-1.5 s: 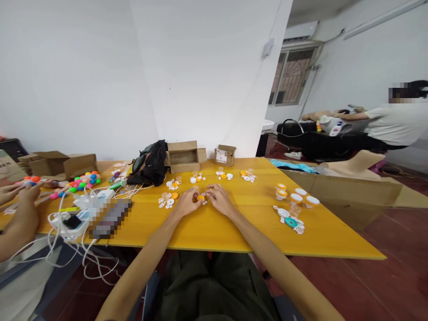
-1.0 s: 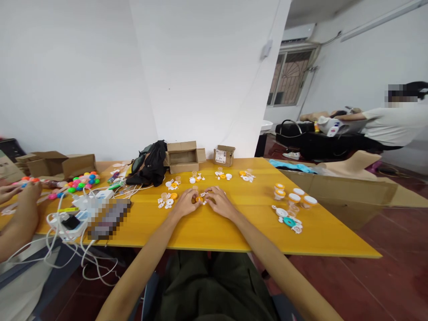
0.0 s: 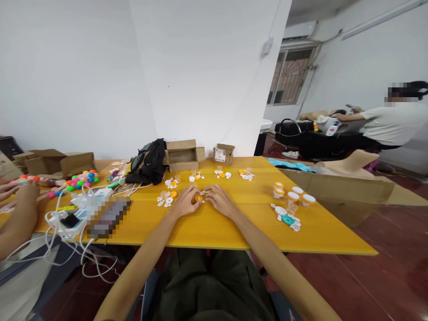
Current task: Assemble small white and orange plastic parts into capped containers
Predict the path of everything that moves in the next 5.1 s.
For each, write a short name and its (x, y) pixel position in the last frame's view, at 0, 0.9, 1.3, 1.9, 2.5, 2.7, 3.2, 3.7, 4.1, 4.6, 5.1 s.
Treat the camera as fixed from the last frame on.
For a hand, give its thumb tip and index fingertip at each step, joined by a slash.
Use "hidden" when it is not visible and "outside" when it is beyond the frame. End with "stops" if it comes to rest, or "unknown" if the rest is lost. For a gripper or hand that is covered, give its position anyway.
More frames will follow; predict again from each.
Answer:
left hand: (200, 202)/(202, 196) (205, 204)/(207, 206) (204, 205)/(205, 208) (195, 193)/(195, 196) (195, 197)/(196, 200) (194, 197)/(196, 199) (194, 197)/(196, 199) (196, 200)/(198, 196) (197, 203)/(199, 200) stops
right hand: (206, 197)/(202, 200) (208, 195)/(203, 197) (208, 196)/(203, 197) (198, 199)/(195, 199) (197, 201)/(194, 198) (198, 201)/(195, 199) (197, 201)/(195, 199) (204, 200)/(200, 200) stops

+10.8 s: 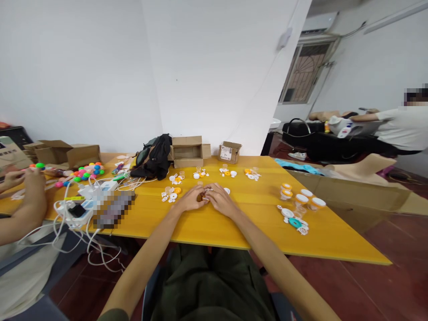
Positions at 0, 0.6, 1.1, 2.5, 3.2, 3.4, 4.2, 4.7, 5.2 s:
white round plastic cap: (227, 190) (227, 190) (227, 190) (225, 190) (212, 190) (211, 191) (210, 191) (207, 194) (206, 195)
right hand: (206, 195)/(203, 200) (206, 196)/(202, 200) (205, 196)/(204, 200) (224, 187)/(221, 190) (211, 191)/(211, 190) (209, 191)/(212, 194) (207, 191)/(213, 195) (204, 196)/(206, 199) (203, 199)/(205, 201)

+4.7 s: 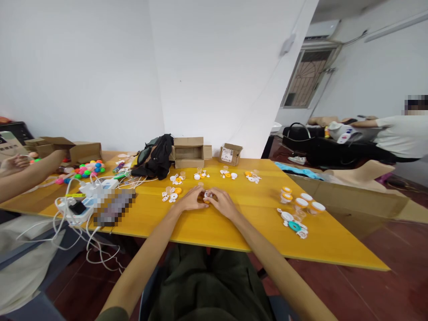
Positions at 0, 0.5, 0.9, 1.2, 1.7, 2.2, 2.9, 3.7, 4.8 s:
left hand: (208, 206)/(205, 198) (209, 208)/(205, 195) (210, 208)/(205, 195) (209, 207)/(205, 196) (209, 207)/(205, 196) (208, 202)/(208, 197) (210, 198)/(211, 194) stops
right hand: (204, 197)/(207, 200) (203, 200)/(205, 202) (204, 201)/(205, 201) (205, 199)/(204, 198) (206, 199)/(203, 198) (206, 196)/(206, 195) (208, 194)/(210, 192) (208, 195)/(208, 190) (207, 195)/(205, 191)

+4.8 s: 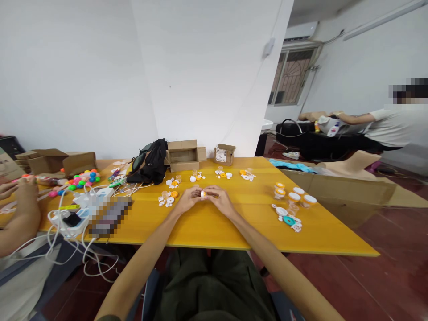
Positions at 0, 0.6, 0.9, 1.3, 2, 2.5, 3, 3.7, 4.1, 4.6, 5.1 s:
orange round plastic housing: (203, 194) (204, 193) (205, 193) (204, 193) (202, 192) (202, 193) (203, 194) (204, 199) (204, 200) (205, 200) (210, 200)
white round plastic cap: (202, 194) (203, 193) (203, 193) (203, 193) (204, 192) (204, 193) (205, 194) (205, 198) (205, 198) (205, 198) (210, 199)
right hand: (203, 197)/(201, 194) (203, 197)/(201, 192) (203, 196)/(202, 193) (203, 197)/(202, 192) (204, 193)/(201, 195) (207, 191)/(203, 193) (207, 190)/(203, 198) (218, 181)/(216, 190) (215, 192)/(211, 189) (214, 193)/(213, 194) (218, 190)/(215, 190)

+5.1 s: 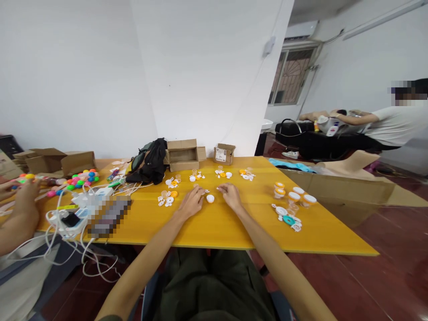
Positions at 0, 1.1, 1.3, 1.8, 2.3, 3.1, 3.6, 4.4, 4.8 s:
small white plastic wheel: (218, 189) (207, 190) stops
left hand: (201, 198)/(207, 195) (205, 191)/(207, 191) (205, 192)/(207, 190) (204, 190)/(204, 189) (205, 191)/(205, 191) (207, 192)/(205, 192) (207, 192)/(204, 192) (206, 189)/(204, 194) (205, 188)/(202, 191)
right hand: (217, 189)/(215, 190) (206, 192)/(206, 190) (207, 191)/(207, 190) (207, 190)/(207, 190) (206, 191)/(205, 191) (205, 193)/(206, 190) (205, 192)/(206, 192) (205, 190)/(206, 193) (208, 188)/(207, 190)

